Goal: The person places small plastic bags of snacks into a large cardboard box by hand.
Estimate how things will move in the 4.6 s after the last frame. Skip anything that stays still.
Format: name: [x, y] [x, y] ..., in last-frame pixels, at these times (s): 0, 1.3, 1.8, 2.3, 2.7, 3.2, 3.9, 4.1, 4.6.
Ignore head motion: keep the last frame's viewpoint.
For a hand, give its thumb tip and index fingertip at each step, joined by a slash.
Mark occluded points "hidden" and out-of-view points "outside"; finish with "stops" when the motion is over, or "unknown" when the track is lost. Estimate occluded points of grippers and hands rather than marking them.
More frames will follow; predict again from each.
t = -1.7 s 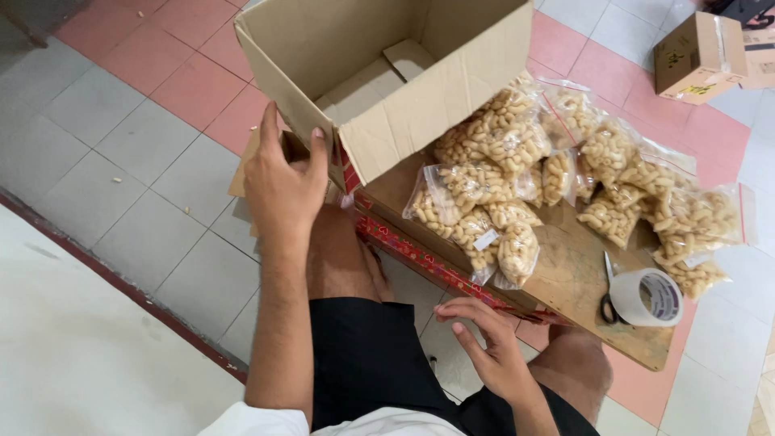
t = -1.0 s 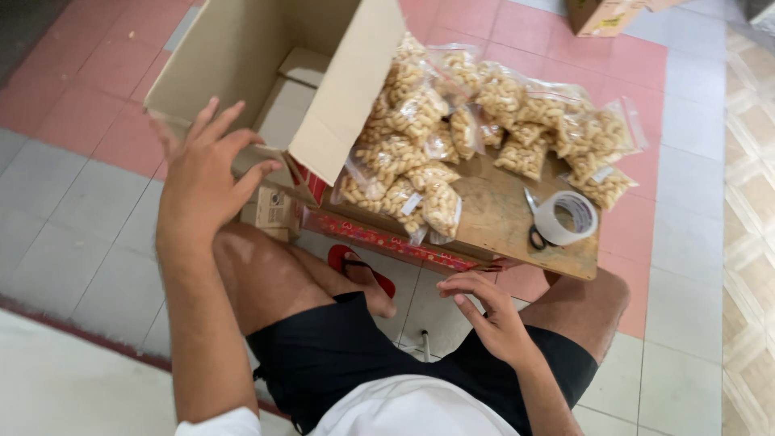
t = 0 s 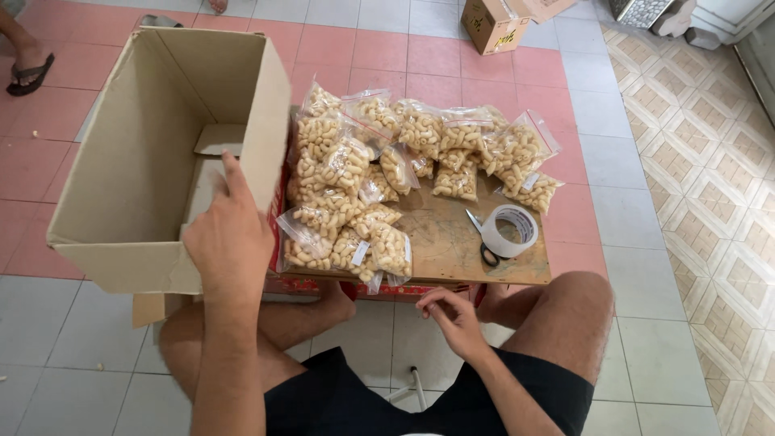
large open cardboard box: [176, 157] [179, 161] [195, 162] stops
small zip bag of snacks: [390, 251] [404, 232] [416, 226] [434, 218] [451, 213] [446, 215] [451, 214] stops
left hand: [253, 212]/[223, 153] [254, 218]/[237, 168] [380, 231]/[361, 184] [447, 252]/[425, 211] [456, 237]/[436, 207] [445, 222]/[439, 209] [445, 228]/[437, 205] [447, 223]/[441, 209] [450, 221]/[448, 219]
right hand: [429, 303]/[419, 305] [416, 262]/[404, 213] [443, 230]/[419, 208] [483, 225]/[437, 208] [460, 220]/[455, 211] [436, 237]/[446, 213] [460, 225]/[452, 209] [462, 219]/[452, 214] [469, 217]/[466, 215]

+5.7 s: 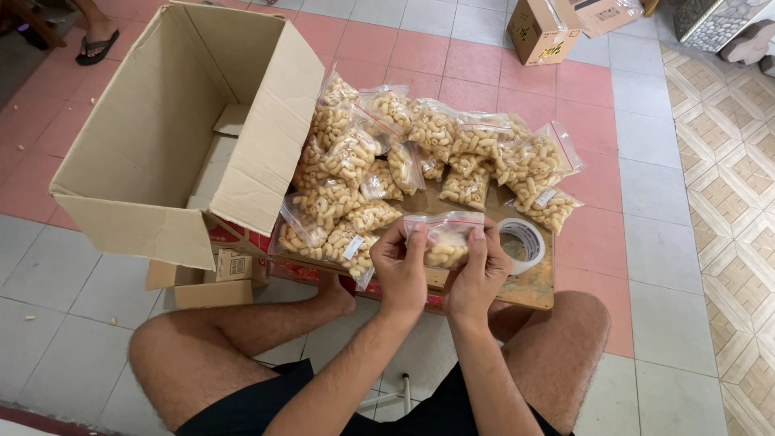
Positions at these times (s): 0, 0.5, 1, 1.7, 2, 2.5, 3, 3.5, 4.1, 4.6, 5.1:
large open cardboard box: [189, 131] [189, 131] [189, 131] [189, 131] [189, 131] [189, 131] [189, 131] [175, 137] [184, 125] stops
small zip bag of snacks: [443, 240] [426, 237] [425, 243] [479, 247] [497, 252] [469, 241] [343, 251] [203, 93] [256, 196] [262, 193] [262, 192]
left hand: [423, 224]/[429, 249] [406, 219]/[405, 243] [413, 202]/[411, 222] [486, 277]/[450, 202] [499, 277]/[474, 225] [468, 264]/[441, 217] [338, 272]/[322, 205] [125, 209]/[112, 179] [172, 208]/[176, 199] [177, 205]/[179, 194] [182, 205]/[178, 194]
right hand: [478, 226]/[455, 236] [464, 231]/[433, 241] [401, 267]/[435, 225] [501, 256]/[495, 227] [528, 262]/[513, 233] [490, 258]/[486, 215] [344, 282]/[326, 221] [192, 121]/[189, 66] [230, 206]/[237, 206] [233, 203]/[236, 200] [226, 198]/[222, 187]

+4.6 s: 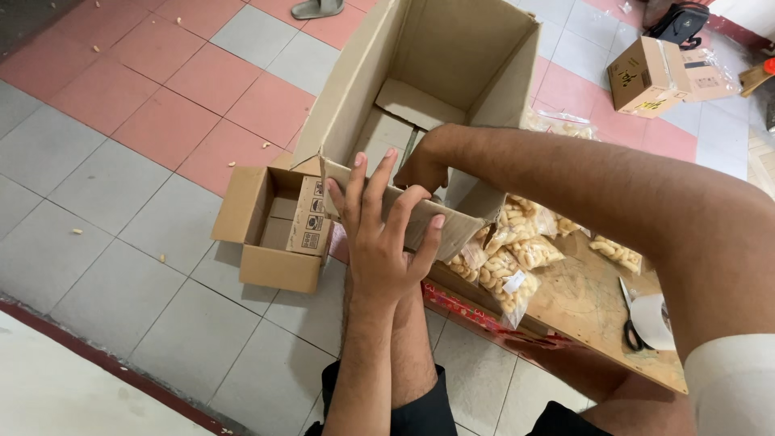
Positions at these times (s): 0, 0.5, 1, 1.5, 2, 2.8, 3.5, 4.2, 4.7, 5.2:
large open cardboard box: [418, 115] [428, 112] [428, 119] [435, 118] [453, 125] [467, 144] stops
left hand: [435, 214]/[428, 198] [440, 215]/[429, 199] [430, 217]/[416, 197] [436, 216]/[416, 197] [473, 244]/[404, 216] [558, 296]/[536, 249] [542, 293]/[514, 231] [551, 292]/[521, 237] [552, 293]/[527, 244] [559, 293]/[543, 246]
right hand: [412, 203]/[399, 195] [410, 197]/[393, 179] [391, 168]/[376, 138] [501, 245]/[489, 189] [722, 281]/[710, 268] [746, 311]/outside [620, 325]/[633, 306] [644, 325]/[650, 302] [649, 330]/[664, 307] [625, 303]/[632, 291]

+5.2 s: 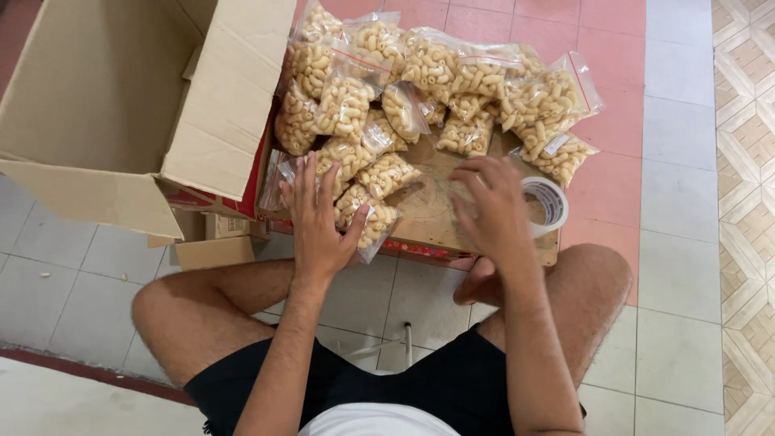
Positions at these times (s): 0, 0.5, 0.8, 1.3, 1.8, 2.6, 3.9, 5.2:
small zip bag of snacks: [387, 174] [387, 174] [401, 171] [407, 166] [441, 149] [433, 165] [453, 156] [478, 168]
left hand: [369, 203]/[338, 163] [380, 205]/[358, 168] [391, 202]/[375, 161] [402, 187]/[390, 154] [440, 219]/[434, 175] [421, 183]/[393, 123] [443, 175]/[442, 170] [463, 181]/[460, 184]
right hand: [450, 194]/[448, 181] [409, 201]/[404, 189] [425, 182]/[422, 181] [448, 179]/[448, 143] [435, 181]/[465, 133] [455, 172]/[468, 128] [471, 171]/[461, 170] [503, 191]/[539, 199]

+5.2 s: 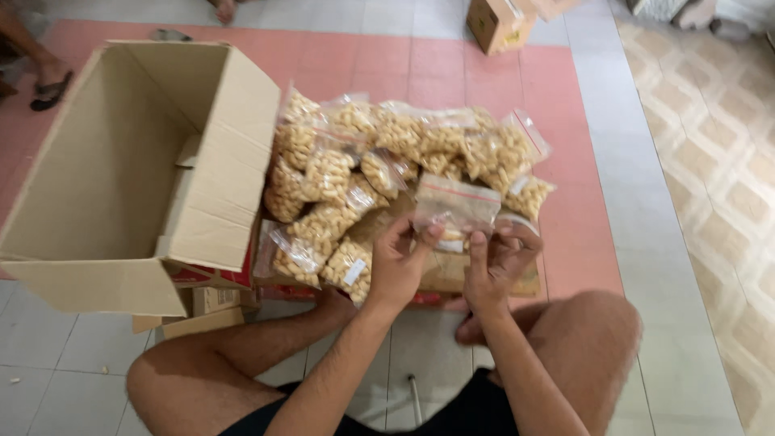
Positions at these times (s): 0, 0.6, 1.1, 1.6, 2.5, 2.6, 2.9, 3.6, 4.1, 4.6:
small zip bag of snacks: [454, 213] [443, 216] [449, 217] [445, 226] [462, 256] [461, 256] [434, 250] [284, 250] [130, 206] hidden
left hand: [443, 226]/[441, 229] [426, 215]/[426, 235] [426, 214]/[432, 228] [433, 227]/[393, 190] [458, 284]/[456, 236] [451, 283]/[455, 233] [422, 267]/[421, 222] [205, 313]/[175, 275] [81, 279]/[9, 263] [98, 271]/[15, 256]
right hand: [480, 230]/[512, 233] [435, 250]/[456, 226] [442, 260]/[459, 229] [427, 263]/[463, 227] [450, 270]/[488, 240] [450, 271]/[490, 239] [426, 272]/[462, 233] [313, 270]/[310, 213] [123, 220]/[124, 186] [169, 267]/[174, 249]

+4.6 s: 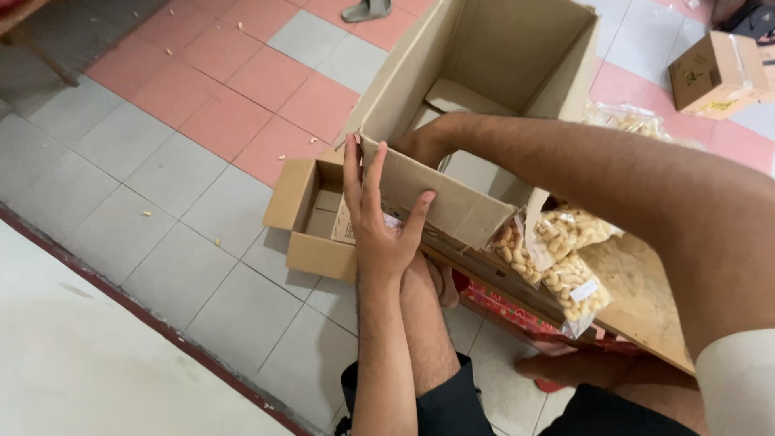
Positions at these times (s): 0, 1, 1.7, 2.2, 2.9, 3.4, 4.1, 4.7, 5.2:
large open cardboard box: [466, 111] [482, 113] [545, 109] [495, 102] [510, 107] [551, 111] [555, 120] stops
small zip bag of snacks: [578, 291] [578, 291] [578, 291] [578, 291] [632, 283] [745, 281] [696, 269] [699, 283] [701, 292]
left hand: [434, 188]/[384, 141] [433, 192]/[383, 147] [567, 227]/[552, 179] [518, 186]/[548, 142] [518, 186]/[552, 143] [552, 200]/[577, 148] [702, 293]/[681, 250] [713, 302]/[698, 265] [703, 295]/[694, 280]
right hand: [402, 198]/[396, 180] [520, 186]/[502, 143] outside [675, 284]/[667, 269] [615, 314]/[660, 254] [698, 291]/outside [718, 295]/[720, 261] [671, 296]/[679, 279] [696, 295]/[693, 293]

